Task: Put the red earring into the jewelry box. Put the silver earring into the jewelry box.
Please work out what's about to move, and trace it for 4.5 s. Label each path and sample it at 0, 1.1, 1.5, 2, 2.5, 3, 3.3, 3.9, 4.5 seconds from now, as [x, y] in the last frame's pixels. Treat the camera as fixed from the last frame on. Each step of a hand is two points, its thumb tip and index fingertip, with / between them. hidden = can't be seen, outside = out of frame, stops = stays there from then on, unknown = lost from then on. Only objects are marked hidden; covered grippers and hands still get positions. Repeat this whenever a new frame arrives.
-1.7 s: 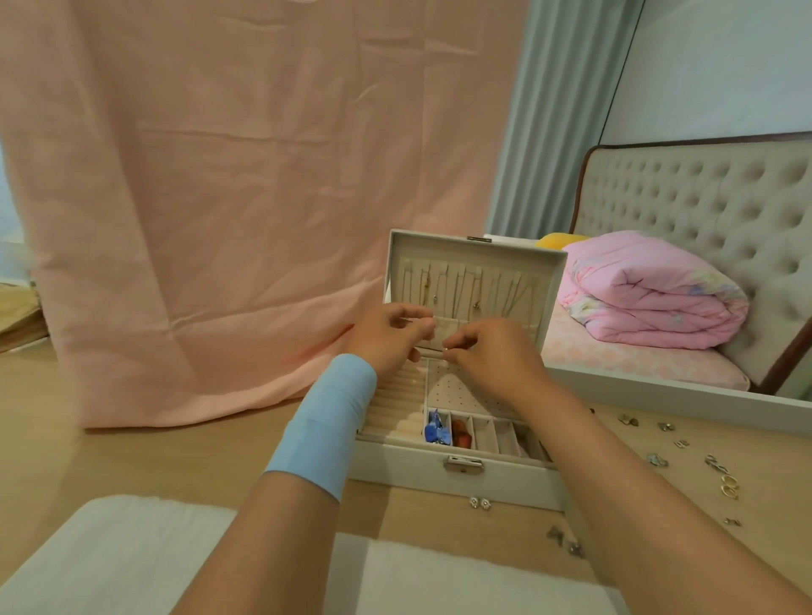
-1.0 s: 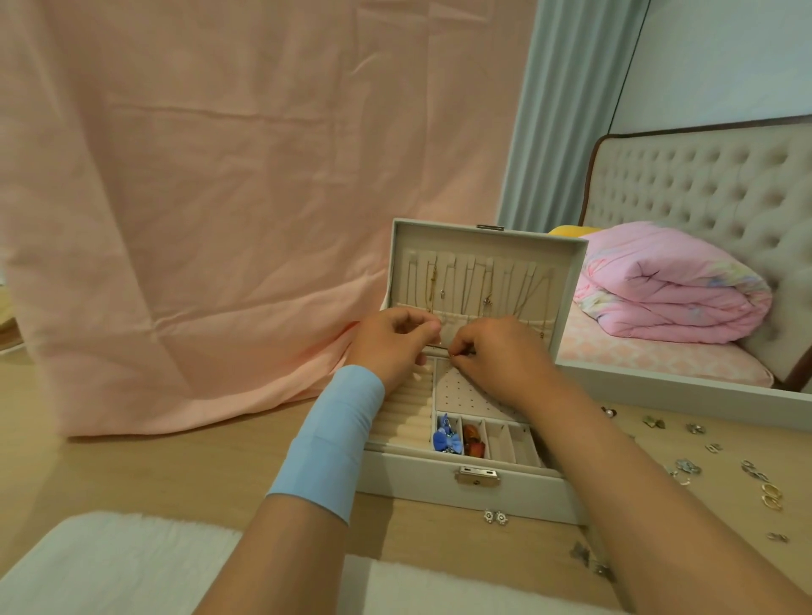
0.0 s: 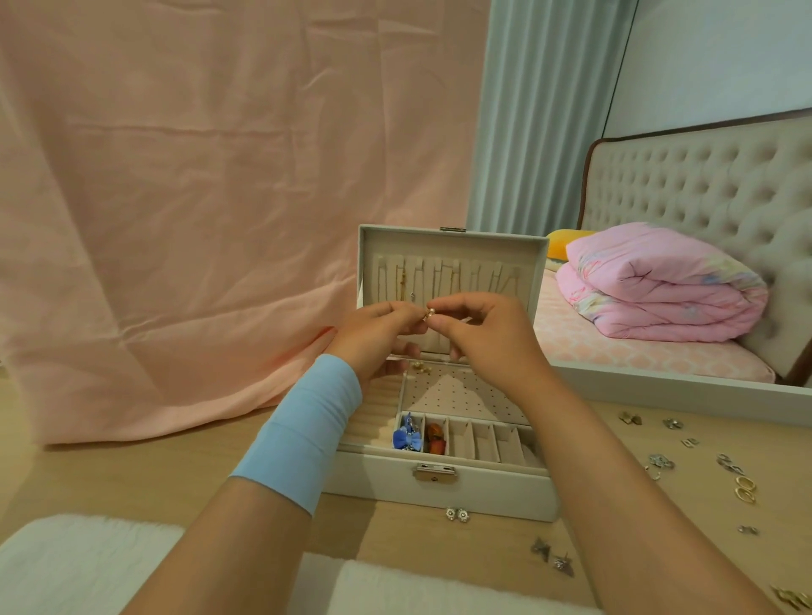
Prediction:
gold stud earring: [430, 312] [424, 364] [431, 369] stops
red earring with pearl: [585, 410] [585, 410] [585, 410] [585, 410] [585, 410] [567, 399] [554, 391] [525, 373] [419, 359]
left hand: [425, 307]/[432, 313] [413, 367]/[422, 350] [414, 368]/[426, 349] [420, 362]/[432, 343] [583, 378]/[595, 371] [563, 399]/[563, 399] [574, 388]/[570, 391] [480, 354]/[468, 373] [409, 347]/[427, 342]
right hand: [432, 318]/[428, 303] [433, 363]/[423, 365] [455, 363]/[424, 362] [467, 355]/[435, 343] [620, 388]/[594, 379] [601, 405]/[582, 395] [605, 411]/[592, 413] [518, 382]/[520, 363] [418, 363]/[423, 357]

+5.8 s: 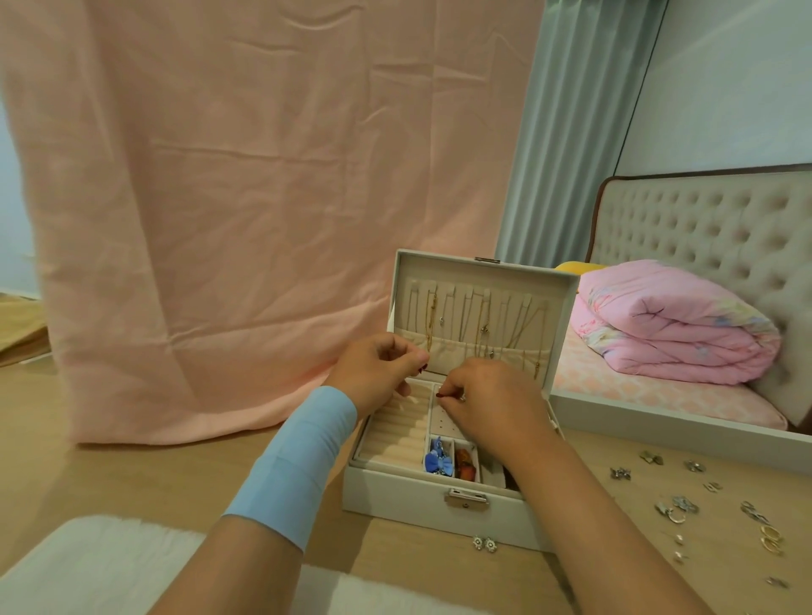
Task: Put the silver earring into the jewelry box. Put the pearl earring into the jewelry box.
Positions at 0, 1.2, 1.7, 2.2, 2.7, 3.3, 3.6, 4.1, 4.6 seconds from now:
red earring with pearl: [422, 368] [443, 356] [451, 403] [451, 404] [458, 413] stops
silver butterfly earring: [593, 604] [593, 604] [593, 604] [593, 604] [593, 604] [593, 604] [593, 604] [607, 580] [591, 539]
left hand: [425, 350]/[422, 359] [439, 354]/[445, 355] [437, 400]/[447, 400] [438, 404]/[451, 400] [441, 406]/[456, 399] [581, 470]/[585, 465] [598, 549]/[605, 542] [584, 597]/[580, 587] [584, 544]/[593, 529]
right hand: [436, 386]/[436, 386] [451, 357]/[441, 341] [454, 410]/[453, 407] [451, 404]/[448, 400] [471, 406]/[450, 413] [616, 492]/[598, 487] [609, 603]/[598, 573] [614, 572]/[617, 590] [593, 544]/[591, 533]

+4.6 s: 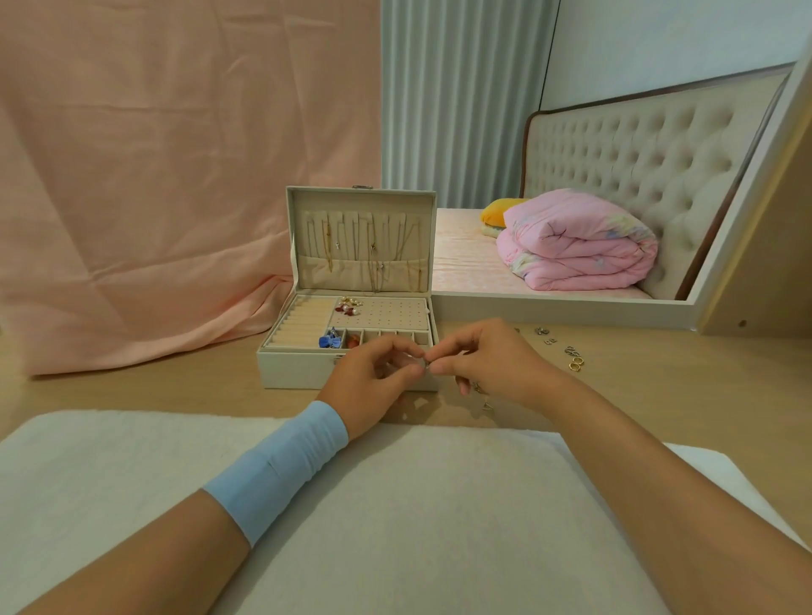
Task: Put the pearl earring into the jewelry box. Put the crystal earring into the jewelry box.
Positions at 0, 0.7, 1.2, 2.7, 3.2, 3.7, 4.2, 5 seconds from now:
silver butterfly earring: [425, 364] [391, 321] [342, 308] [339, 311] [338, 318] stops
silver butterfly earring: hidden hidden [295, 293] [318, 260] [315, 267] [333, 267] [346, 313] [348, 320]
left hand: [419, 367]/[423, 356] [387, 326]/[388, 332] [285, 288]/[288, 297] [312, 257]/[312, 265] [310, 264]/[312, 274] [326, 259]/[333, 269] [332, 313]/[343, 316] [334, 312]/[345, 311]
right hand: [428, 368]/[424, 360] [389, 328]/[391, 318] [340, 303]/[339, 304] [340, 306]/[337, 309] [339, 312]/[335, 315] [328, 271]/[327, 260] [347, 313]/[342, 311] [370, 306]/[345, 304]

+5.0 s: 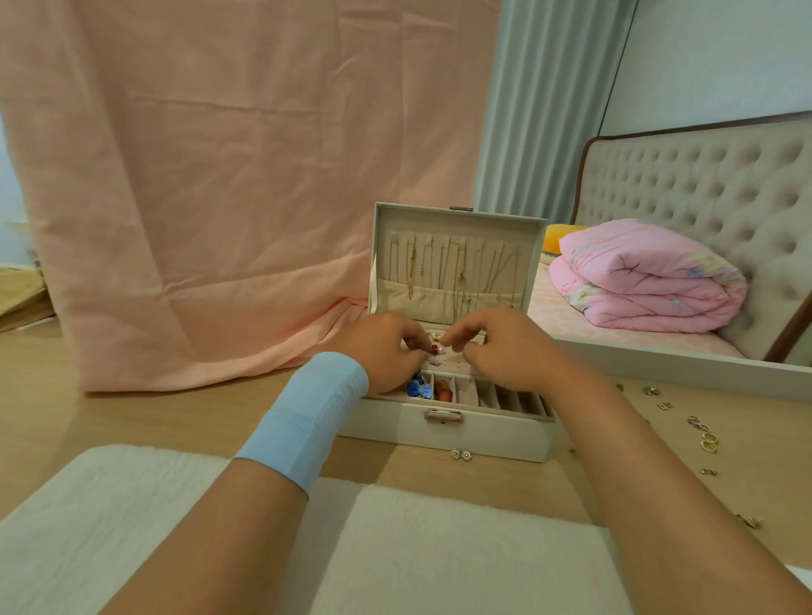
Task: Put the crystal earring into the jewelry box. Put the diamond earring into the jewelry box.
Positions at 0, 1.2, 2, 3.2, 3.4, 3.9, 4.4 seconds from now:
small crystal stud earring: hidden hidden hidden [533, 335] [489, 313] [445, 303] [447, 348]
left hand: [420, 350]/[433, 350] [557, 366]/[568, 358] [558, 352]/[562, 347] [514, 334]/[525, 335] [476, 312]/[480, 318] [439, 300]/[443, 314] [429, 301]/[426, 311]
right hand: [463, 348]/[437, 344] [559, 387]/[551, 390] [559, 392]/[550, 390] [521, 332]/[516, 340] [483, 307]/[481, 318] [439, 312]/[436, 293] [444, 350]/[447, 351]

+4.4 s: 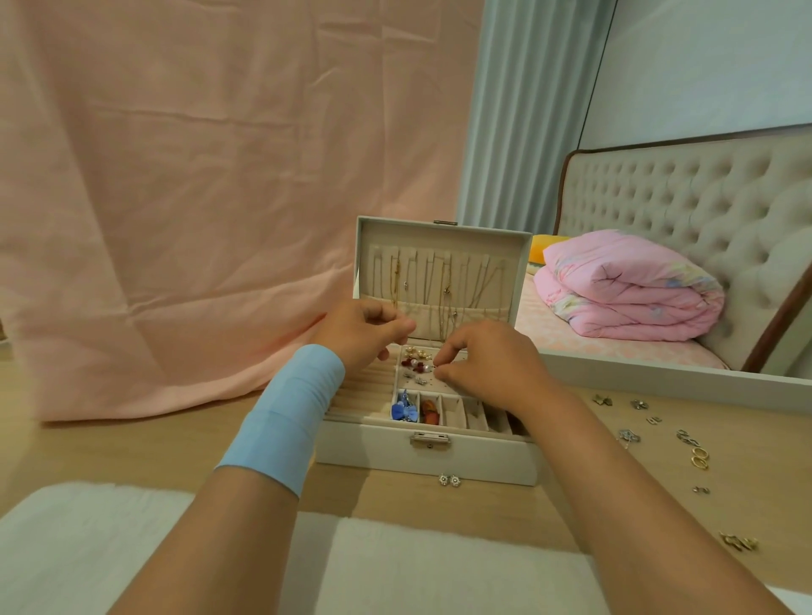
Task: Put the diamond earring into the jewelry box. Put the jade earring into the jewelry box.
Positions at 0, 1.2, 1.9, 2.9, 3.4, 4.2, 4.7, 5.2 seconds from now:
small crystal stud earring: [415, 322] [440, 324] [439, 322] [435, 377] [440, 332] [442, 375] [446, 384] [446, 384]
left hand: [414, 318]/[411, 329] [443, 312]/[444, 322] [436, 317]/[439, 313] [426, 371]/[437, 369] [440, 327]/[440, 323] [429, 363]/[439, 368] [426, 372]/[442, 373] [503, 362]/[513, 363]
right hand: [431, 368]/[433, 370] [436, 333]/[437, 322] [439, 326]/[437, 315] [437, 378]/[437, 376] [441, 334]/[443, 331] [441, 380]/[441, 382] [467, 373]/[439, 381] [565, 370]/[546, 368]

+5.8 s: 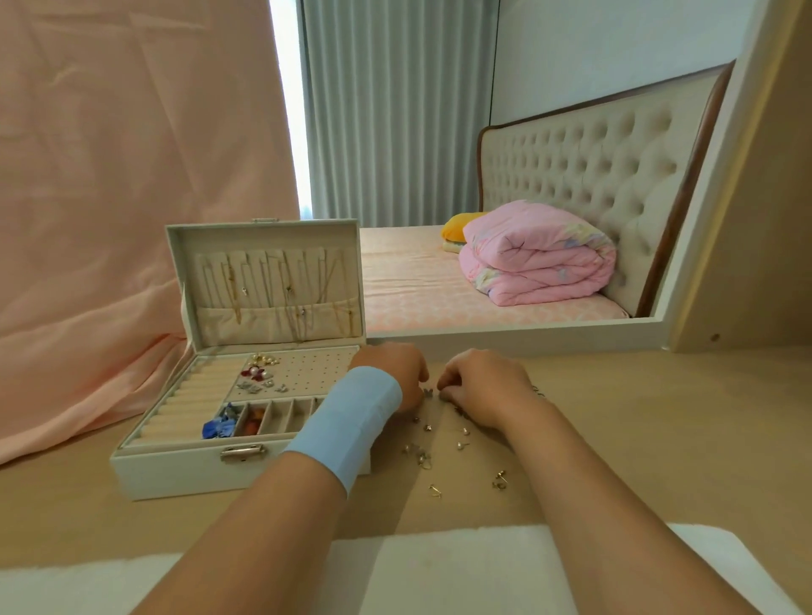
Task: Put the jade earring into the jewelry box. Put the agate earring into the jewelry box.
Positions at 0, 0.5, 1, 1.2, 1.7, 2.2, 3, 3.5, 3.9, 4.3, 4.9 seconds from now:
dark silver stud earring: [441, 394] [428, 367] [371, 354] [338, 356] [282, 347] [256, 325] [263, 333] [287, 376] stops
dark silver stud earring: [428, 393] [380, 376] [323, 356] [273, 338] [248, 333] hidden hidden [256, 329] [269, 329] [280, 345] [299, 385]
left hand: [417, 384]/[427, 373] [418, 364]/[417, 365] [322, 353]/[326, 354] [274, 336]/[279, 341] [252, 332]/[253, 337] [262, 325]/[268, 325] [262, 329]/[268, 339] [250, 317]/[264, 327] [269, 322]/[271, 331] [284, 332]/[288, 345] [288, 375]/[302, 368]
right hand: [441, 386]/[435, 387] [436, 365]/[425, 368] [376, 361]/[370, 353] [345, 361]/[338, 354] [288, 353]/[281, 350] [267, 321]/[266, 322] [269, 345]/[259, 325] [290, 376]/[286, 376] [277, 348]/[271, 331] [285, 353]/[282, 346] [308, 378]/[295, 387]

